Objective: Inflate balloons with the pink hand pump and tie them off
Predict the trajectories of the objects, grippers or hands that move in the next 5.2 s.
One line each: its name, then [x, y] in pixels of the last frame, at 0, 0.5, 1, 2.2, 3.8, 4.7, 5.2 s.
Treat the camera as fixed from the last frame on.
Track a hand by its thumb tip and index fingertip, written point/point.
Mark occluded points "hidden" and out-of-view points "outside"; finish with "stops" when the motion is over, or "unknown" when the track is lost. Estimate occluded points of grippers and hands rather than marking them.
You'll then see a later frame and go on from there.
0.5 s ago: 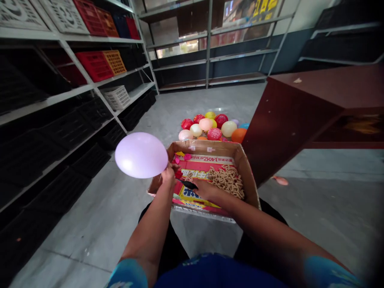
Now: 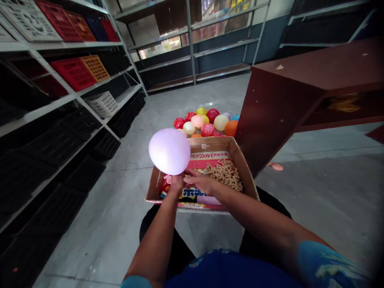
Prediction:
lilac balloon: [166, 156] [199, 150] [213, 149] [188, 159] [206, 160] [197, 145] [200, 152]
short piece of tan twine: hidden hidden hidden [228, 164] [197, 166] [193, 169] [191, 172]
right hand: [185, 181]/[180, 173] [192, 175]/[187, 174] [196, 166]/[191, 170] [226, 176]/[228, 174] [194, 163]/[197, 165] [195, 173]/[196, 174] [196, 179]/[199, 181]

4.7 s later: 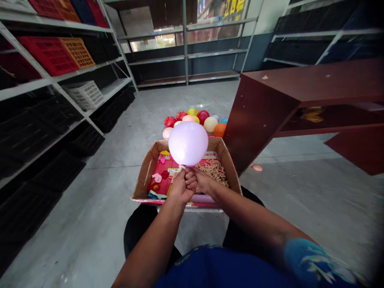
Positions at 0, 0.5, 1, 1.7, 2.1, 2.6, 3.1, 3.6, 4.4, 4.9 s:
lilac balloon: [188, 144] [192, 151] [191, 159] [184, 157] [186, 156] [185, 155] [185, 152] [183, 157] [182, 166] [180, 164]
short piece of tan twine: [183, 167] [181, 170] [187, 178] [188, 174] [191, 173] [188, 174] [189, 175] [194, 173] [197, 174] [195, 178]
left hand: [187, 166]/[187, 172] [185, 169]/[181, 173] [182, 171]/[184, 178] [186, 175]/[188, 179] [188, 171]/[191, 178] [184, 172]/[188, 178] [185, 174]/[188, 178] [192, 174]/[192, 182] [200, 179]/[195, 187] [194, 181]/[196, 186]
right hand: [185, 171]/[186, 172] [186, 177]/[188, 179] [192, 178]/[192, 180] [188, 175]/[193, 178] [193, 172]/[193, 174] [189, 174]/[190, 173] [190, 176]/[193, 177] [196, 168]/[198, 170] [199, 164]/[201, 167] [192, 168]/[194, 172]

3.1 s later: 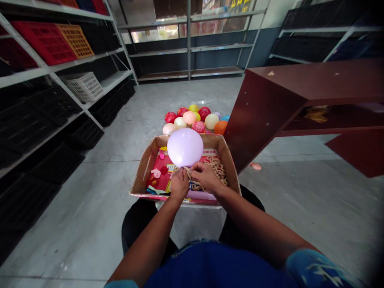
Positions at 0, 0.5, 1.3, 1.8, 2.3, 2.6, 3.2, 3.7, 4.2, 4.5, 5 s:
lilac balloon: [185, 148] [183, 153] [181, 162] [177, 160] [182, 138] [195, 117] [195, 131] stops
pink hand pump: [199, 195] [199, 195] [199, 195] [199, 195] [199, 195] [199, 195] [199, 195] [199, 195] [199, 195] [191, 195] [199, 181]
red balloon: [164, 170] [164, 170] [164, 170] [164, 170] [164, 170] [164, 170] [164, 172] [172, 172] [176, 182] [153, 181] [148, 171]
short piece of tan twine: [188, 171] [193, 170] [197, 171] [195, 174] [196, 159] hidden hidden hidden hidden hidden hidden
left hand: [185, 170]/[187, 175] [191, 171]/[192, 179] [199, 176]/[194, 183] [193, 178]/[195, 183] [186, 180]/[187, 179] [175, 182]/[175, 183] [182, 206]/[179, 202] [174, 177]/[177, 185] [175, 173]/[177, 172] [169, 171]/[168, 169] [157, 166]/[156, 163]
right hand: [189, 172]/[192, 173] [196, 164]/[198, 167] [199, 161]/[200, 164] [192, 164]/[194, 168] [196, 151]/[197, 152] [196, 131]/[196, 135] [168, 173]/[166, 173] [174, 168]/[175, 171] [182, 183]/[178, 184] [201, 198]/[199, 197] [212, 190]/[208, 182]

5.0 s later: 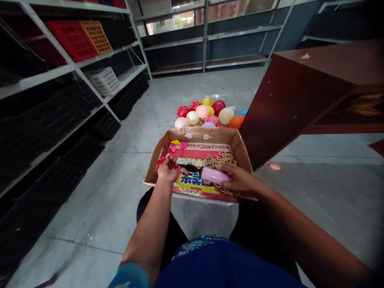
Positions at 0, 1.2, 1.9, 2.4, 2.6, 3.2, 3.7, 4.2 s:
pink hand pump: [210, 174] [208, 181] [209, 180] [209, 181] [209, 182] [208, 181] [203, 179] [192, 173]
red balloon: [161, 161] [164, 161] [159, 162] [159, 162] [162, 162] [164, 166] [166, 168] [153, 155]
left hand: [169, 157]/[168, 155] [174, 156]/[171, 154] [168, 157]/[167, 153] [168, 157]/[167, 154] [173, 158]/[169, 154] [178, 160]/[171, 157] [174, 156]/[175, 161] [158, 146]/[160, 156]
right hand: [224, 184]/[220, 176] [222, 193]/[220, 184] [224, 192]/[221, 182] [223, 193]/[221, 184] [223, 194]/[221, 185] [221, 194]/[219, 184] [216, 191]/[213, 179] [209, 188]/[211, 175]

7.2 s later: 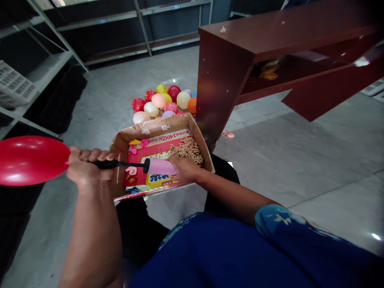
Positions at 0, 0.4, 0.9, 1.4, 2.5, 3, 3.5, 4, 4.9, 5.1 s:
pink hand pump: [155, 166] [159, 167] [163, 166] [166, 166] [162, 166] [169, 165] [165, 164] [165, 164] [166, 166] [162, 165]
red balloon: [31, 161] [40, 163] [48, 155] [68, 160] [80, 159] [36, 158] [61, 159] [47, 151] [49, 160] [73, 157]
left hand: [77, 147]/[83, 162] [87, 149]/[92, 163] [90, 142]/[98, 158] [105, 148]/[111, 160] [109, 147]/[117, 158] [82, 141]/[93, 155] [101, 144]/[109, 156] [96, 143]/[106, 155] [96, 145]/[104, 156] [112, 145]/[120, 157]
right hand: [170, 176]/[169, 163] [173, 177]/[172, 164] [174, 177]/[172, 163] [176, 174]/[173, 163] [172, 174]/[168, 164] [178, 172]/[173, 163] [175, 172]/[171, 161] [174, 172]/[169, 162] [175, 173]/[170, 165] [171, 174]/[167, 163]

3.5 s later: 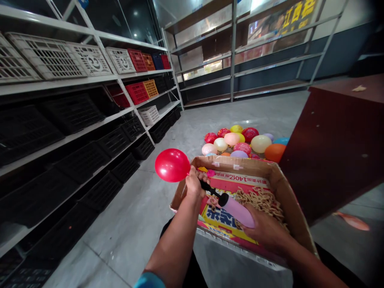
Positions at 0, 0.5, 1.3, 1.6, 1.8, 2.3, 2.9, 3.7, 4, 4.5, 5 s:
pink hand pump: [234, 208] [234, 208] [234, 210] [230, 206] [235, 208] [230, 207] [231, 212] [223, 207] [273, 235] [240, 235] [240, 235]
red balloon: [173, 166] [170, 158] [168, 163] [177, 166] [164, 163] [175, 164] [162, 167] [181, 177] [191, 178] [214, 179] [238, 181]
left hand: [194, 165]/[195, 176] [193, 163]/[194, 174] [191, 164]/[192, 174] [200, 168]/[201, 179] [190, 162]/[191, 172] [198, 169]/[199, 179] [190, 169]/[188, 178] [205, 183]/[205, 192] unknown
right hand: [245, 225]/[241, 208] [244, 224]/[239, 207] [245, 226]/[239, 211] [239, 224]/[236, 208] [246, 225]/[241, 210] [241, 225]/[237, 208] [244, 234]/[243, 216] [225, 212]/[221, 203] [234, 232]/[233, 226] [226, 213]/[221, 208] [233, 211]/[227, 204]

